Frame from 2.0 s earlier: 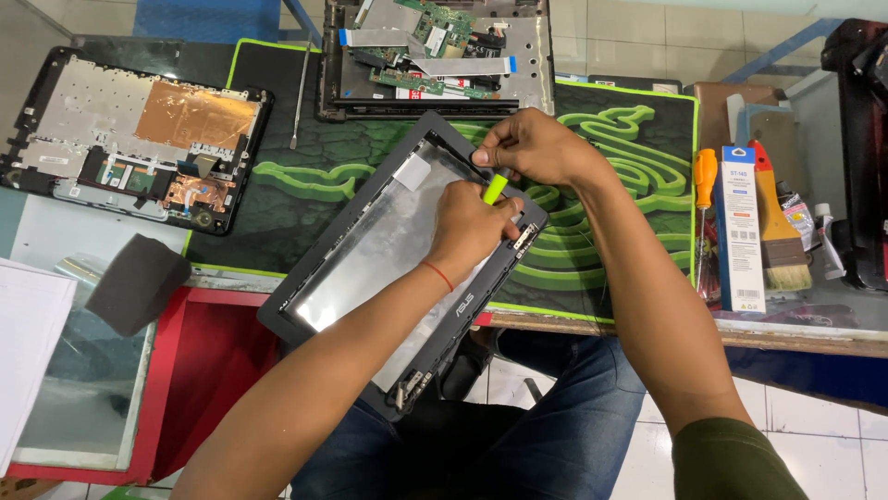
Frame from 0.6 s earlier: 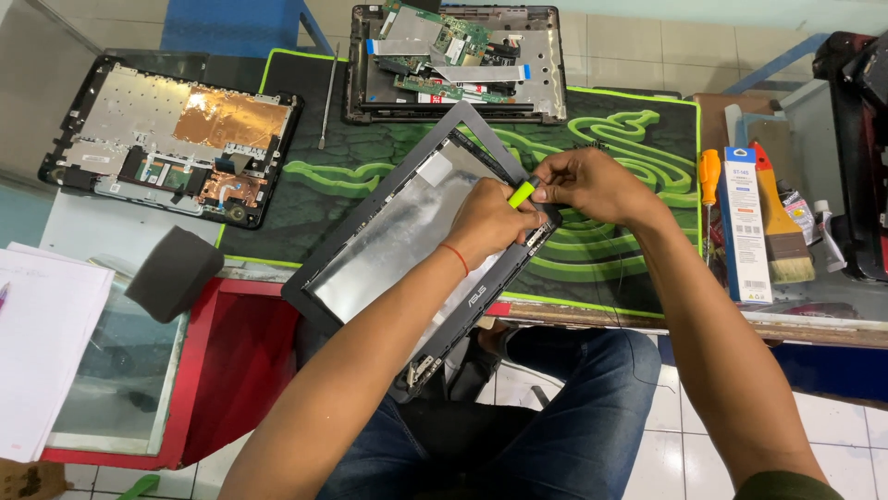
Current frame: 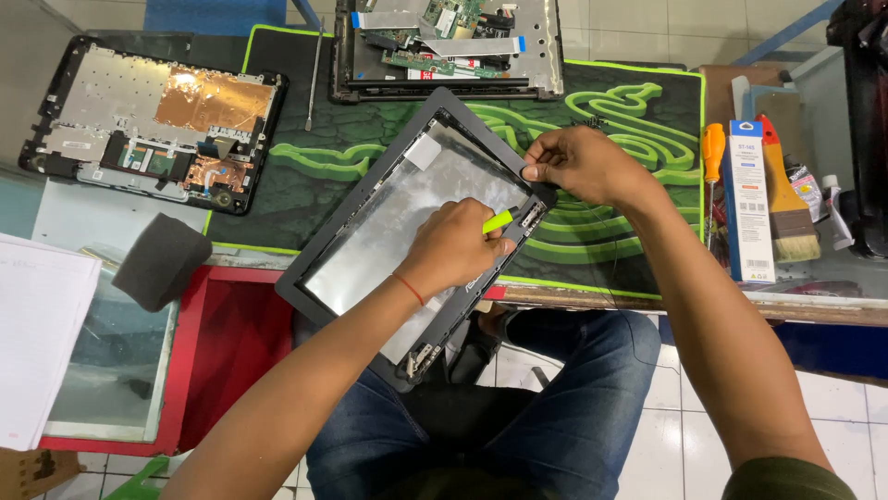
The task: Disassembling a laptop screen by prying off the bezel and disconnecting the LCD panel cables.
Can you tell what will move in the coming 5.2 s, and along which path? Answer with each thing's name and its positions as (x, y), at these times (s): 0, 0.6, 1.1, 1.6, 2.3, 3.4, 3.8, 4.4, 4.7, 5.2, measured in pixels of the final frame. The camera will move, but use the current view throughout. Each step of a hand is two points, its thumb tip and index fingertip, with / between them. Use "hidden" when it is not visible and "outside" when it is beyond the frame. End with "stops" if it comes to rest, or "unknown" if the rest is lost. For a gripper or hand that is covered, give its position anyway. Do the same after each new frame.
black ASUS screen bezel: (415, 233) (415, 219) (460, 214) (463, 209) (470, 210) (468, 200) (460, 200) stops
foil-lined laptop lid: (416, 240) (417, 227) (461, 217) (463, 212) (466, 215) (467, 204) (458, 204) stops
neon green screwdriver: (495, 222) (469, 257) (483, 258) (449, 289) (401, 240) (409, 279) (398, 280) (411, 267) (412, 268) (402, 269)
left hand: (505, 246)/(491, 247) (465, 274)/(453, 273) (473, 277)/(469, 264) (439, 300)/(431, 278) (406, 272)/(400, 256) (394, 295)/(380, 281) (385, 295)/(376, 283) (398, 276)/(389, 270) (382, 277)/(380, 278) (387, 274)/(393, 275)
right hand: (525, 177)/(526, 174) (535, 179)/(538, 173) (507, 292)/(513, 260) (458, 306)/(456, 264) (448, 303)/(464, 272) (401, 318)/(417, 284) (405, 320)/(412, 278) (441, 297)/(452, 271) (436, 280)/(455, 273) (456, 279)/(466, 268)

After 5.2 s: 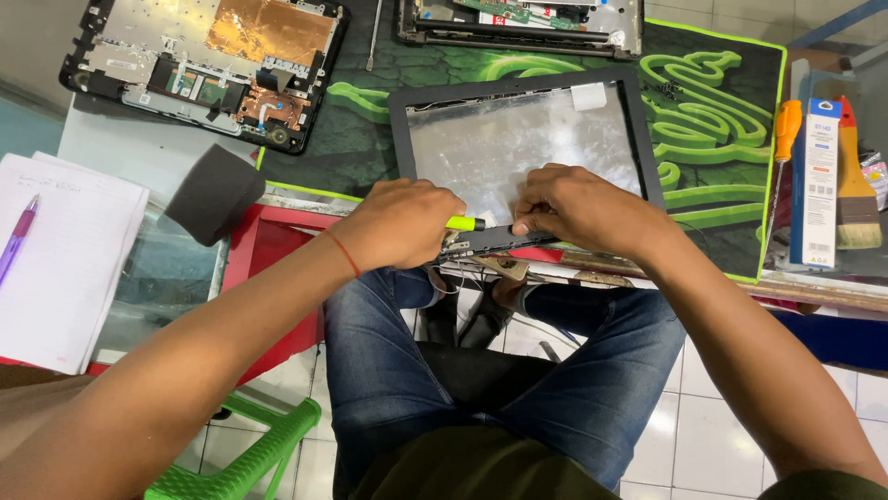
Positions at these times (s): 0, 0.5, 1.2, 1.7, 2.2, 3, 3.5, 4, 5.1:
black ASUS screen bezel: (524, 160) (527, 157) (533, 164) (536, 166) (541, 160) (551, 164) (554, 139) (539, 90) outside
foil-lined laptop lid: (523, 165) (523, 163) (525, 168) (526, 171) (525, 169) (528, 173) (528, 173) (528, 173) (540, 179)
neon green screwdriver: (459, 222) (495, 216) (469, 211) (480, 216) (556, 212) (567, 227) (493, 208) (480, 187) (307, 25)
left hand: (445, 226)/(448, 228) (500, 226)/(496, 225) (463, 222)/(447, 220) (480, 230)/(465, 226) (539, 237)/(531, 229) (568, 243)/(554, 245) (497, 230)/(480, 228) (484, 207)/(475, 176) (303, 49)/(282, 38)
right hand: (517, 236)/(526, 226) (518, 227)/(529, 223) (559, 238)/(570, 228) (550, 228)/(561, 234) (585, 234)/(591, 227) (585, 236)/(594, 245) (584, 224)/(595, 228) (590, 188)/(595, 156) (693, 211)/(686, 230)

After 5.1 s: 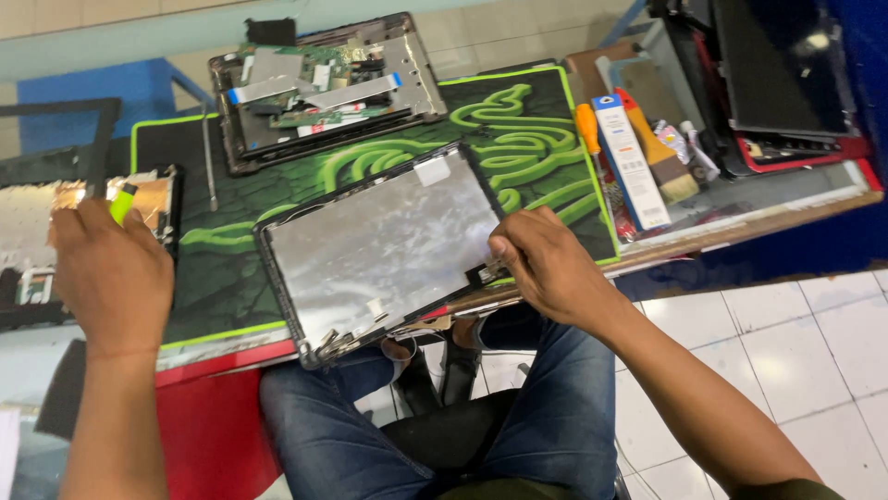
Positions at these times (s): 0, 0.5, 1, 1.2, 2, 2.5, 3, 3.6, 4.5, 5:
black ASUS screen bezel: (28, 174) hidden hidden hidden outside stops
neon green screwdriver: (121, 206) (205, 227) (216, 233) (216, 234) (207, 250) (187, 278) stops
LCD panel: (784, 62) (784, 62) (784, 62) (784, 62) (583, 129) (298, 224) (292, 225) (349, 213) (369, 219) (370, 218)
left hand: (137, 219)/(111, 219) (212, 232)/(195, 234) (217, 244)/(202, 242) (218, 243)/(201, 241) (241, 242)/(208, 226) (341, 324)/(302, 272) (227, 332)/(209, 307) (263, 261)/(277, 275) (279, 266)/(284, 310) (280, 267)/(270, 302)

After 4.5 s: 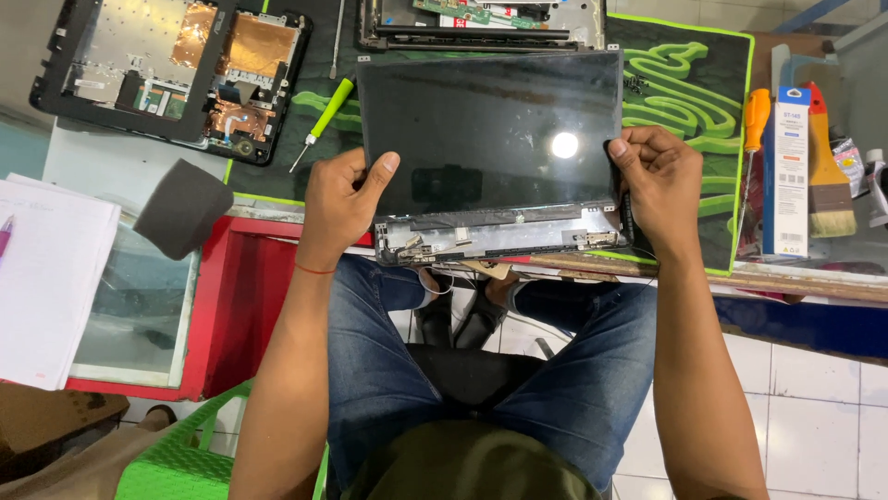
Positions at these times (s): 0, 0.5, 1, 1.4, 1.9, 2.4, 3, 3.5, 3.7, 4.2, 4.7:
LCD panel: (491, 135) (491, 137) (491, 140) (538, 217) (511, 290) (530, 386) (491, 337) (490, 328) (485, 338) (482, 345) (469, 345)
display cable with connector: (462, 236) (462, 236) (462, 236) (462, 236) (462, 236) (462, 236) (461, 237) (463, 251) (460, 259) (450, 262) (454, 264)
left hand: (387, 152)/(376, 199) (389, 154)/(367, 187) (396, 156)/(351, 186) (370, 203)/(387, 190) (393, 302)/(398, 279) (410, 377)/(422, 360) (457, 218)/(461, 223) (457, 247)/(453, 248) (453, 261)/(458, 256) (444, 266)/(453, 263) (445, 264)/(450, 265)
right hand: (613, 139)/(616, 140) (615, 138)/(618, 141) (614, 139)/(618, 145) (662, 209)/(671, 194) (678, 284)/(658, 251) (528, 308)/(530, 317) (483, 279)/(487, 289) (482, 270)/(489, 282) (472, 278)/(481, 292) (468, 284)/(477, 294) (460, 278)/(469, 293)

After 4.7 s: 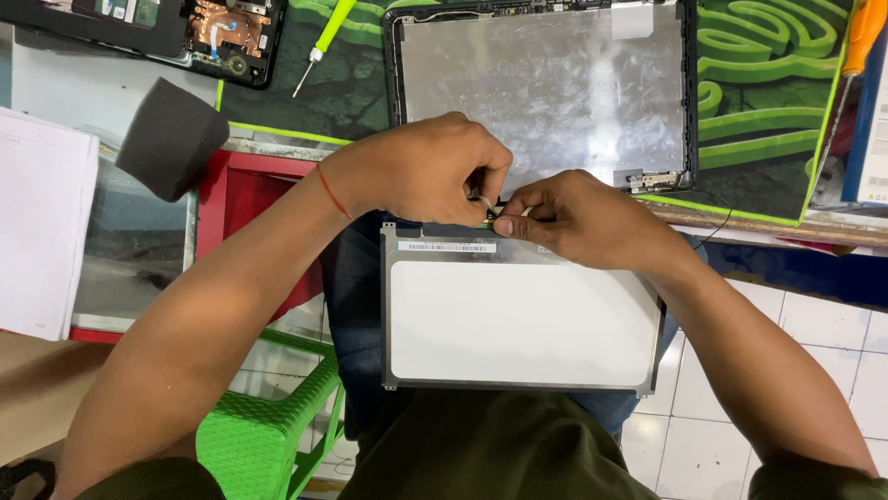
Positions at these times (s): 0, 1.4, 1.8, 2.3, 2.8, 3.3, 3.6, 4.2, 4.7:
right hand: (499, 226)/(508, 243) (511, 235)/(510, 241) (514, 240)/(510, 245) (513, 238)/(510, 243) (514, 236)/(509, 239) (512, 238)/(508, 241) (513, 236)/(510, 239) (515, 235)/(509, 238) (517, 227)/(507, 232)

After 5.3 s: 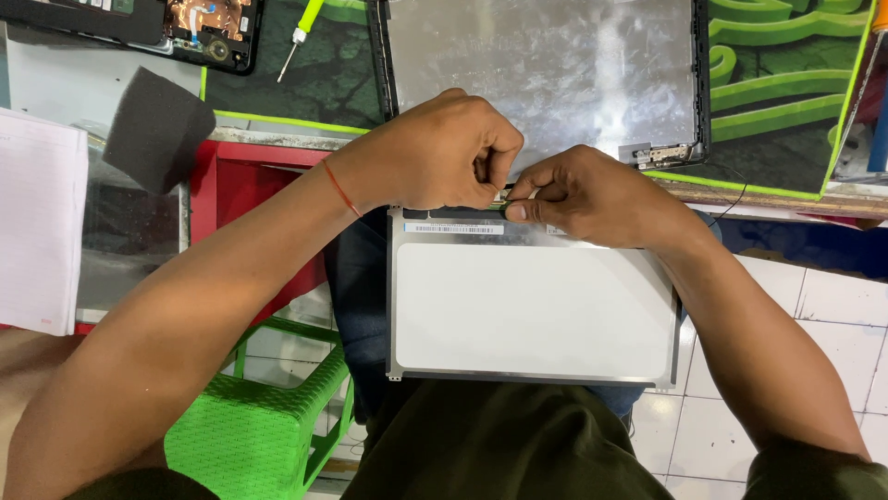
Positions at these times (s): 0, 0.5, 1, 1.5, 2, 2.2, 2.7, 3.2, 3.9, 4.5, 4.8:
LCD panel: (534, 296) (537, 291) (535, 290) (523, 286) (522, 285) (525, 286) (528, 281) (532, 281) (534, 277) (534, 277) (529, 273)
display cable with connector: (501, 194) (502, 192) (501, 189) (493, 189) (494, 186) (496, 178) (495, 168) (494, 168) (495, 172) (495, 172) (493, 164)
left hand: (493, 188)/(477, 193) (490, 189)/(490, 195) (487, 196)/(493, 193) (483, 204)/(485, 197) (491, 175)/(486, 189) (498, 182)/(487, 182) (496, 186)/(488, 179) (496, 179)/(480, 181) (497, 180)/(479, 185) (497, 178)/(477, 188) (497, 176)/(470, 181)
right hand: (508, 214)/(516, 229) (507, 211)/(522, 229) (502, 214)/(493, 209) (499, 193)/(500, 215) (503, 190)/(505, 213) (503, 187)/(498, 209) (509, 186)/(499, 204) (499, 211)/(512, 222) (502, 207)/(501, 215) (506, 198)/(499, 203) (503, 190)/(503, 199)

